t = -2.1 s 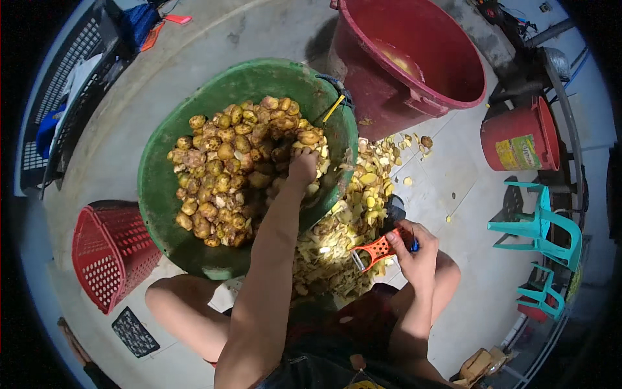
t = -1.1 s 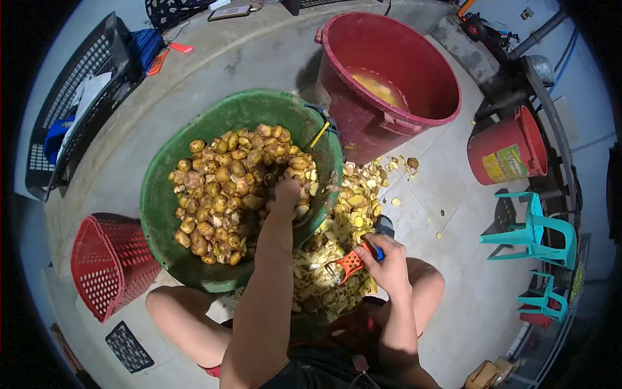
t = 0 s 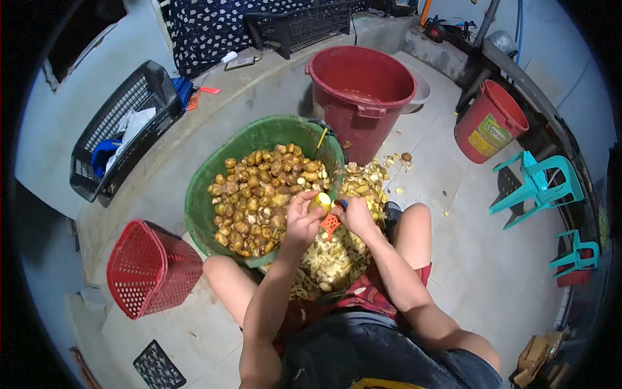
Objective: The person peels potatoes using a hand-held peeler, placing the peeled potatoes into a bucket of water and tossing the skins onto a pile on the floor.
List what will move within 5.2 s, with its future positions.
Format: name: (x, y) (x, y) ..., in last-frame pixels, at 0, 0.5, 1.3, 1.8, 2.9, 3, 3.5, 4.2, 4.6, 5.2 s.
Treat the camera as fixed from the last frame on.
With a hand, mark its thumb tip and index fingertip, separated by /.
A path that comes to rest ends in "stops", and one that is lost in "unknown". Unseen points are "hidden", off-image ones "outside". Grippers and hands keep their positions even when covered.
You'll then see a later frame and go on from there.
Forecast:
orange hand-held peeler: (330, 224) (336, 224) (346, 208) (345, 213) (354, 203) (349, 212) (353, 206) (357, 203) (355, 206) (354, 209)
blue-handled knife: (342, 203) (356, 207) (371, 188) (354, 186) (365, 178) (359, 184) (364, 181) (367, 178) (368, 180) (369, 183)
small oval potato: (321, 202) (311, 197) (328, 217) (329, 219) (333, 218) (335, 219) (332, 220) (340, 219) (334, 219) (334, 219)
left hand: (322, 207)/(316, 192) (301, 198)/(307, 186) (331, 228)/(327, 201) (336, 232)/(329, 207) (333, 230)/(330, 207) (337, 232)/(333, 208) (331, 233)/(333, 210) (334, 232)/(335, 209) (333, 230)/(334, 208) (336, 231)/(339, 209)
right hand: (334, 210)/(337, 203) (336, 213)/(344, 202) (348, 193)/(351, 188) (349, 188)/(352, 188) (353, 182)/(355, 183) (352, 181)/(356, 183) (356, 181)/(360, 184) stops

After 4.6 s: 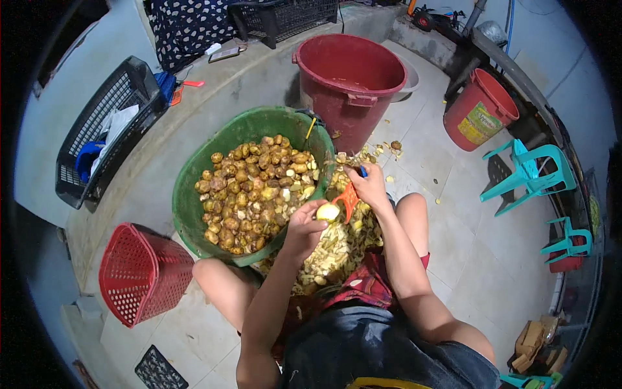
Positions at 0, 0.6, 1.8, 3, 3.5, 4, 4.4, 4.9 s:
small oval potato: (328, 212) (328, 212) (332, 211) (328, 214) (330, 217) (311, 204) (318, 206) (327, 211)
left hand: (327, 224)/(326, 201) (331, 225)/(332, 201) (332, 225)/(332, 200) (331, 222)/(331, 203) (336, 226)/(332, 204) (319, 211)/(313, 190) (320, 214)/(313, 194) (326, 218)/(323, 202)

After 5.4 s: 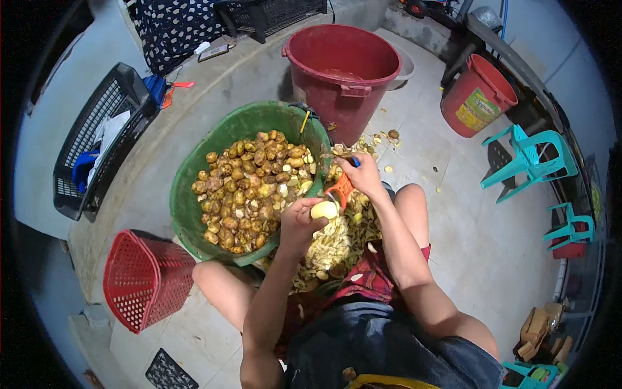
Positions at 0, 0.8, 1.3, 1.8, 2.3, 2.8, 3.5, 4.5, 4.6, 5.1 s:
orange hand-held peeler: (341, 188) (353, 190) (360, 198) (358, 199) (351, 204) (328, 211) (327, 220) hidden hidden hidden
blue-handled knife: (354, 160) (367, 164) (368, 169) (364, 171) (354, 174) (327, 184) (326, 194) (315, 195) (318, 202) (316, 195)
small oval potato: (325, 210) (308, 214) hidden hidden hidden hidden (280, 219) (295, 232) (296, 233) (292, 229)
large chunky potato: hidden hidden hidden hidden (275, 194) (307, 175) (287, 200) (300, 203) (301, 202) (296, 201)
left hand: (326, 220)/(319, 201) (303, 209)/(307, 201) (264, 204)/(264, 202) (267, 198)/(261, 192) (275, 201)/(265, 196) (312, 188)/(308, 177) (302, 215)/(288, 188) (295, 214)/(300, 191) (295, 214)/(302, 191) (289, 211)/(297, 188)
right hand: (338, 162)/(345, 165) (351, 159)/(360, 172) (355, 168)/(365, 173) (353, 174)/(362, 175) (344, 177)/(354, 179) (326, 191)/(334, 190) (321, 201)/(331, 196) (301, 221)/(313, 206) stops

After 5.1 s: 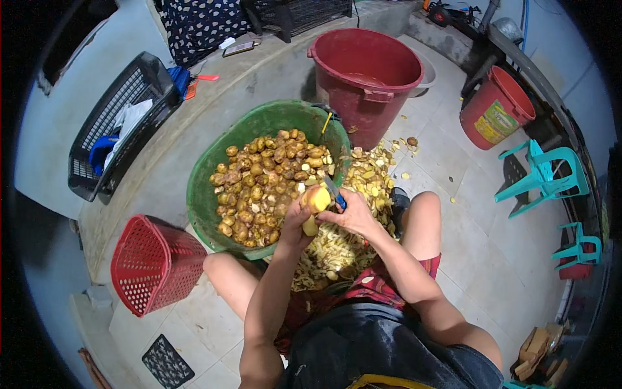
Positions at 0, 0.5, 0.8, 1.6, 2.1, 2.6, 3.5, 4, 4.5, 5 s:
blue-handled knife: (335, 194) (338, 194) (339, 196) (333, 204) (336, 197) (339, 200) (337, 201) (328, 212) (338, 203) (330, 204)
left hand: (308, 207)/(317, 186) (307, 207)/(321, 189) (312, 210)/(313, 190) (321, 214)/(315, 189) (317, 213)/(315, 188) (323, 219)/(321, 194) (324, 219)/(321, 194) (322, 215)/(313, 188) (320, 217)/(316, 189) (318, 212)/(307, 188)

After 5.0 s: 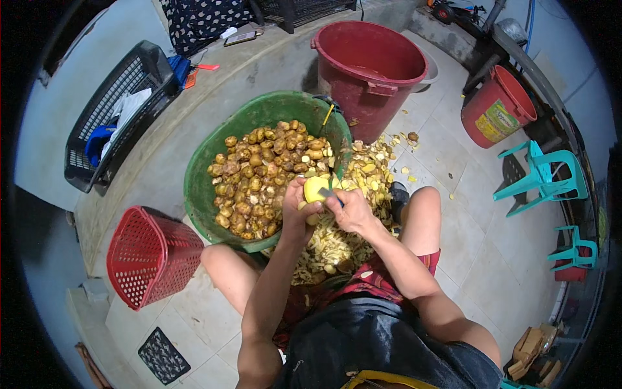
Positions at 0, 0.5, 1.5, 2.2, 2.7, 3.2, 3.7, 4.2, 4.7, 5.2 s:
large chunky potato: (316, 190) (326, 196) (326, 194) (328, 200) (326, 190) (324, 195) stops
left hand: (321, 204)/(309, 179) (326, 213)/(323, 183) (322, 210)/(321, 182) (329, 217)/(326, 189) (329, 209)/(320, 183) (323, 211)/(318, 182) (326, 213)/(317, 183) (323, 211)/(319, 182) (327, 211)/(316, 184) (319, 201)/(316, 184)
right hand: (321, 204)/(333, 202) (321, 214)/(329, 199) (322, 210)/(334, 197) (323, 216)/(330, 201) (327, 205)/(330, 193) (324, 214)/(334, 201) (323, 213)/(333, 205) (323, 212)/(335, 200) (324, 207)/(335, 203) (327, 202)/(338, 198)

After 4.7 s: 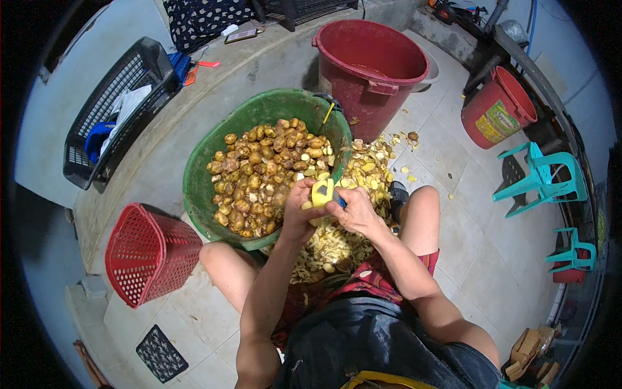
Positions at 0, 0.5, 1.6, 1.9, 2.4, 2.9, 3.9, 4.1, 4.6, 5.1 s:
orange hand-held peeler: hidden hidden hidden hidden hidden hidden (375, 230) (379, 233) (388, 240) hidden
blue-handled knife: (335, 196) (341, 191) (338, 191) (339, 193) (334, 197) (341, 191) (372, 169) (381, 171) (393, 252) hidden
small oval potato: (315, 221) (314, 216) (311, 218) (312, 220) (311, 216) (308, 212) (299, 208) (304, 208) (344, 226) (347, 227)
large chunky potato: (322, 192) (324, 193) (322, 191) (323, 194) (319, 188) (312, 189) (299, 194) (305, 195) (351, 217) (354, 219)
left hand: (326, 210)/(315, 182) (318, 200)/(315, 183) (316, 202)/(320, 177) (316, 206)/(326, 183) (317, 203)/(317, 178) (304, 194)/(309, 181) (291, 183)/(294, 183) (297, 184)/(300, 184) (331, 207)/(335, 211) (352, 209)/(355, 211)
right hand: (323, 205)/(334, 202) (326, 201)/(337, 197) (321, 206)/(335, 200) (322, 210)/(335, 202) (323, 202)/(333, 203) (329, 193)/(338, 198) (366, 172)/(376, 177) (377, 184)/(386, 177) (374, 225)/(378, 230) (364, 232)/(370, 233)

